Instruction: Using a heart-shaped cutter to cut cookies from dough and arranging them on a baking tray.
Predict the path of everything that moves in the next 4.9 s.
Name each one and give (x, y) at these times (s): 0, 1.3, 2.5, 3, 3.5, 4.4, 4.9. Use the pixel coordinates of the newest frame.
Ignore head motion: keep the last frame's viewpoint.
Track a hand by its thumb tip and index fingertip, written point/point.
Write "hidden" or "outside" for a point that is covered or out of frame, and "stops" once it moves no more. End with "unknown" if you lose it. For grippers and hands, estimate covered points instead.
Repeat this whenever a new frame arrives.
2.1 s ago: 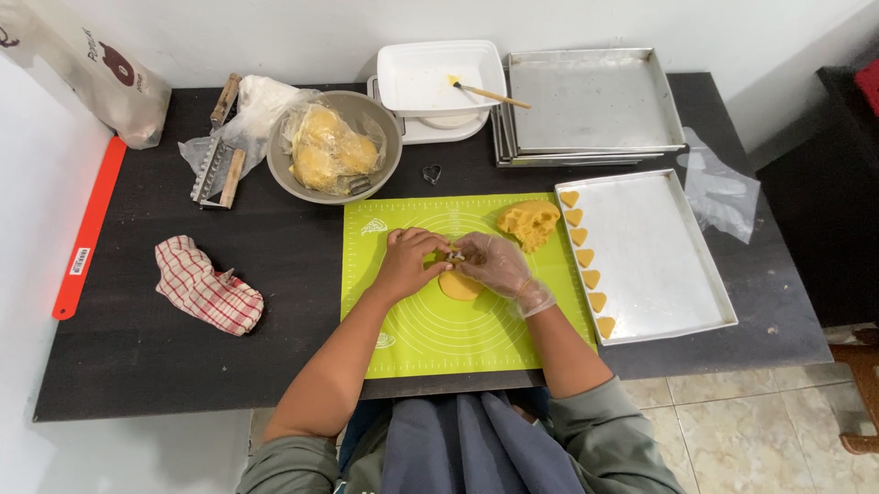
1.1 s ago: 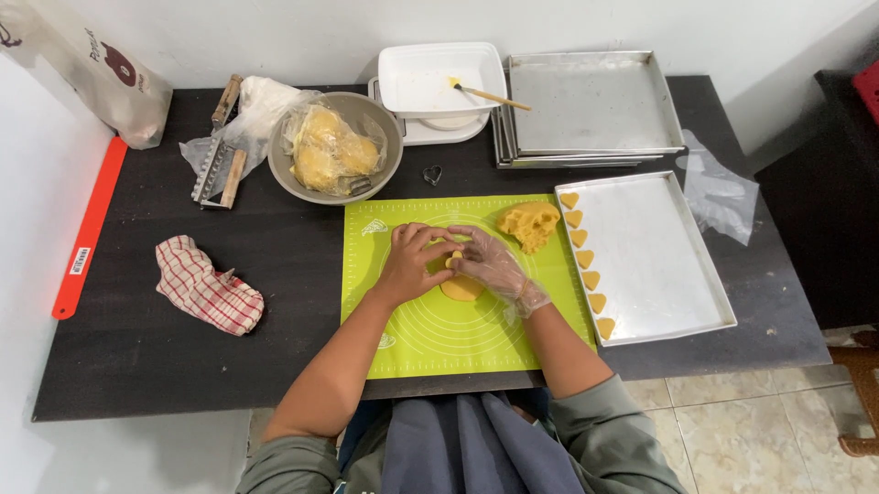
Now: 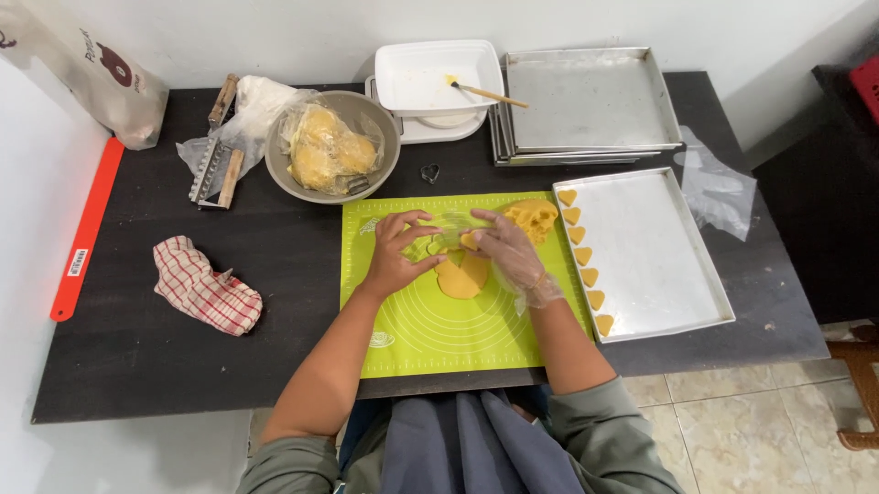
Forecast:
metal heart-shaped cookie cutter: (435, 247) (435, 240) (434, 241) (434, 241) (438, 244) (453, 257) (460, 270)
heart-shaped dough cookie: (468, 240) (588, 191) stops
left hand: (446, 257)/(440, 232) (443, 249)/(438, 225) (445, 252)/(438, 226) (445, 251)/(439, 226) (446, 256)/(441, 230) (452, 268)/(453, 244) (463, 285)/(466, 261)
right hand: (472, 234)/(473, 210) (595, 192)/(615, 167) (594, 203)/(617, 167) (586, 202)/(612, 167) (592, 191)/(617, 163) (595, 204)/(613, 170) (500, 245)/(504, 214)

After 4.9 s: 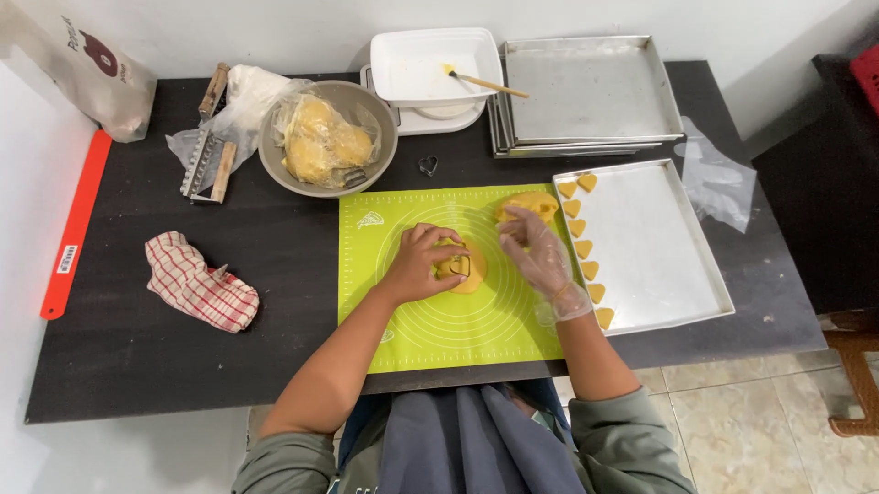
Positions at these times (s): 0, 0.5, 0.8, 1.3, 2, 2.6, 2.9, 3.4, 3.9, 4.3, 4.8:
left hand: (464, 280)/(467, 255) (472, 275)/(474, 253) (472, 274)/(476, 251) (469, 268)/(481, 249) (464, 257)/(466, 251) (463, 260)/(461, 253) (462, 262)/(461, 255) (461, 263)/(458, 259) (461, 264)/(457, 260) (459, 264)/(456, 260) (465, 278)/(464, 251)
right hand: (501, 239)/(505, 207) (506, 235)/(511, 211) (506, 236)/(510, 211) (496, 251)/(500, 222) (481, 266)/(483, 231) (474, 269)/(474, 235) (475, 269)/(473, 236) (474, 271)/(469, 238) (475, 271)/(471, 246) (474, 271)/(472, 247) (474, 272)/(480, 252)

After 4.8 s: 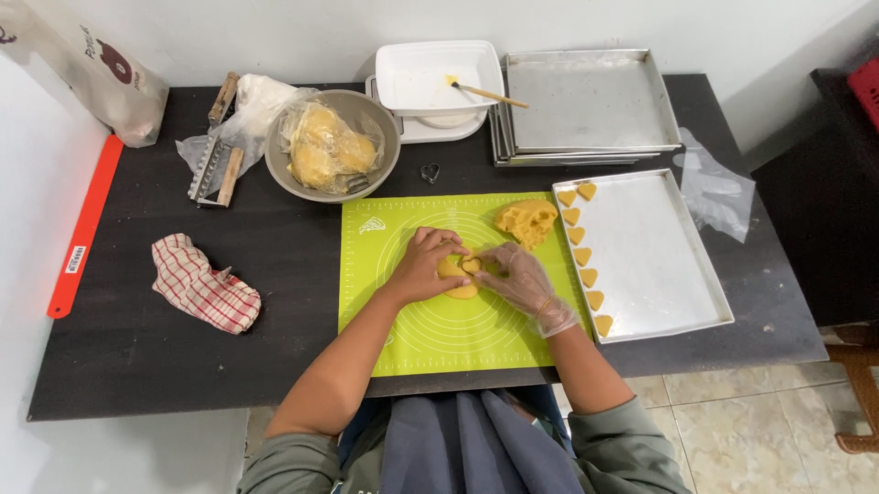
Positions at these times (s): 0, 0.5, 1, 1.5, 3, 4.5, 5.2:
metal heart-shaped cookie cutter: (471, 265) (470, 267) (469, 269) (470, 270) (471, 271) (471, 273) (442, 250)
heart-shaped dough cookie: (471, 265) (471, 265) (469, 269) (470, 270) (471, 270) hidden (566, 218)
left hand: (465, 284)/(464, 258) (467, 285)/(465, 262) (469, 286)/(465, 266) (468, 286)/(463, 269) (469, 284)/(479, 262) (470, 283)/(481, 266) (448, 259)/(448, 235)
right hand: (473, 279)/(480, 259) (473, 282)/(480, 260) (470, 280)/(476, 260) (475, 282)/(476, 248) (463, 279)/(469, 236) (466, 277)/(468, 243) (559, 222)/(583, 186)

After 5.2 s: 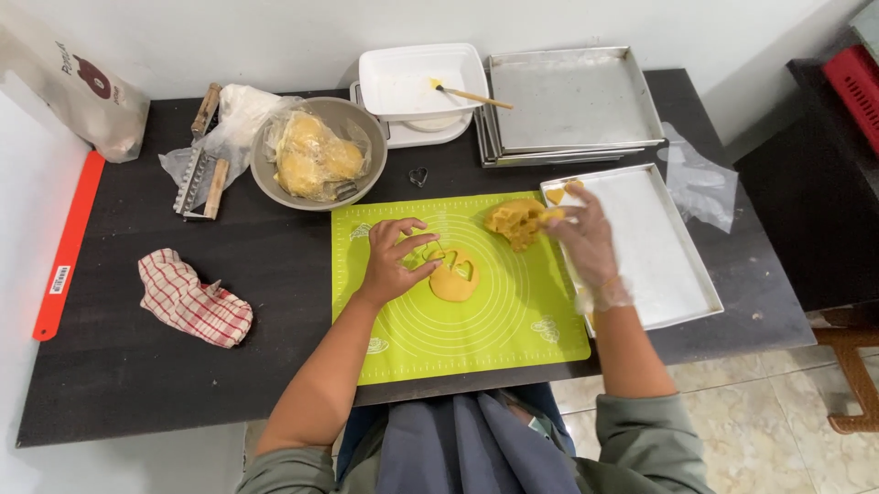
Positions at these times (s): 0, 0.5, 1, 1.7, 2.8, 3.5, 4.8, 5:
metal heart-shaped cookie cutter: (433, 252) (433, 252) (433, 251) (434, 253) (434, 254) (443, 257) (449, 281) (447, 283)
heart-shaped dough cookie: (554, 215) (588, 204) (578, 204) stops
left hand: (439, 261)/(438, 238) (440, 260)/(438, 237) (440, 260)/(438, 238) (440, 262)/(438, 238) (441, 262)/(439, 238) (443, 266)/(442, 241) (454, 296)/(453, 272) (449, 298)/(452, 274)
right hand: (547, 220)/(569, 183) (586, 207)/(608, 180) (572, 206)/(597, 180) (577, 208)/(604, 179) (581, 210)/(602, 179) (581, 204)/(602, 171) (462, 276)/(464, 252) (468, 274)/(468, 251)

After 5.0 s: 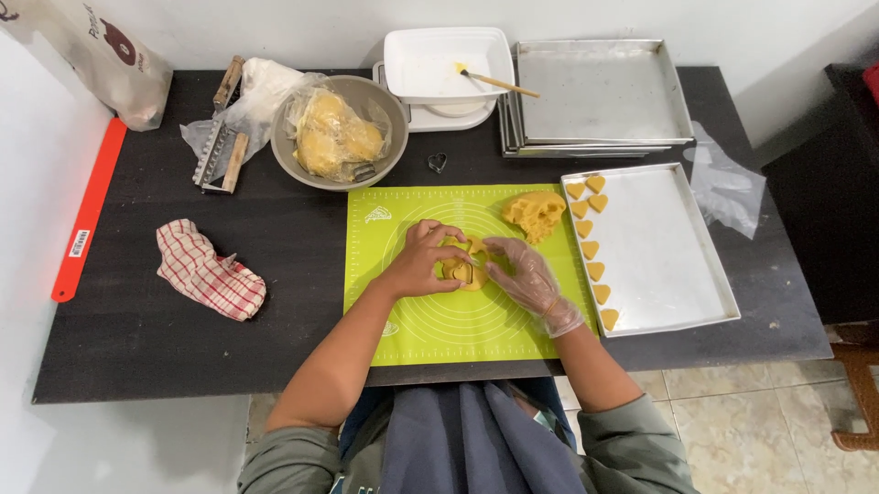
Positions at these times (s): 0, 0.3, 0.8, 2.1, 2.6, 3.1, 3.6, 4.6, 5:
right hand: (483, 264)/(484, 241) (483, 264)/(483, 241) (476, 277)/(472, 251) (465, 281)/(473, 263) (467, 283)/(474, 267) (465, 283)/(475, 272) (465, 286)/(474, 265) (463, 289)/(468, 273) (463, 277)/(464, 263)

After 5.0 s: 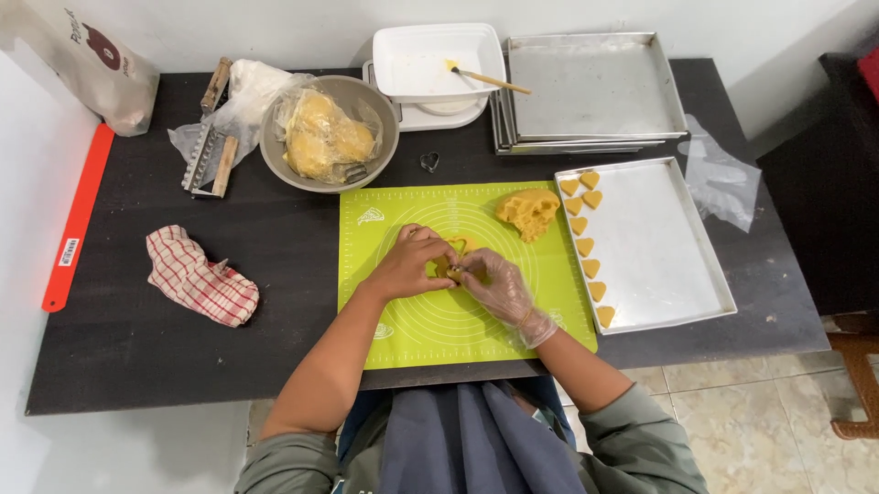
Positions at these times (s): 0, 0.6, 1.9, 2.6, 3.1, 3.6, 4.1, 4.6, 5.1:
metal heart-shaped cookie cutter: (456, 273) (459, 270) (461, 274) (458, 271) (438, 248) stops
heart-shaped dough cookie: (456, 273) (457, 270) hidden (460, 269) (498, 252) (601, 218) stops
left hand: (451, 288)/(451, 264) (461, 283)/(468, 258) (463, 278)/(467, 266) (466, 278)/(467, 260) (449, 257)/(440, 235) stops
right hand: (456, 277)/(457, 263) (463, 273)/(470, 239) (457, 275)/(462, 247) (462, 277)/(467, 237) (505, 251)/(510, 220) (606, 215)/(632, 184) stops

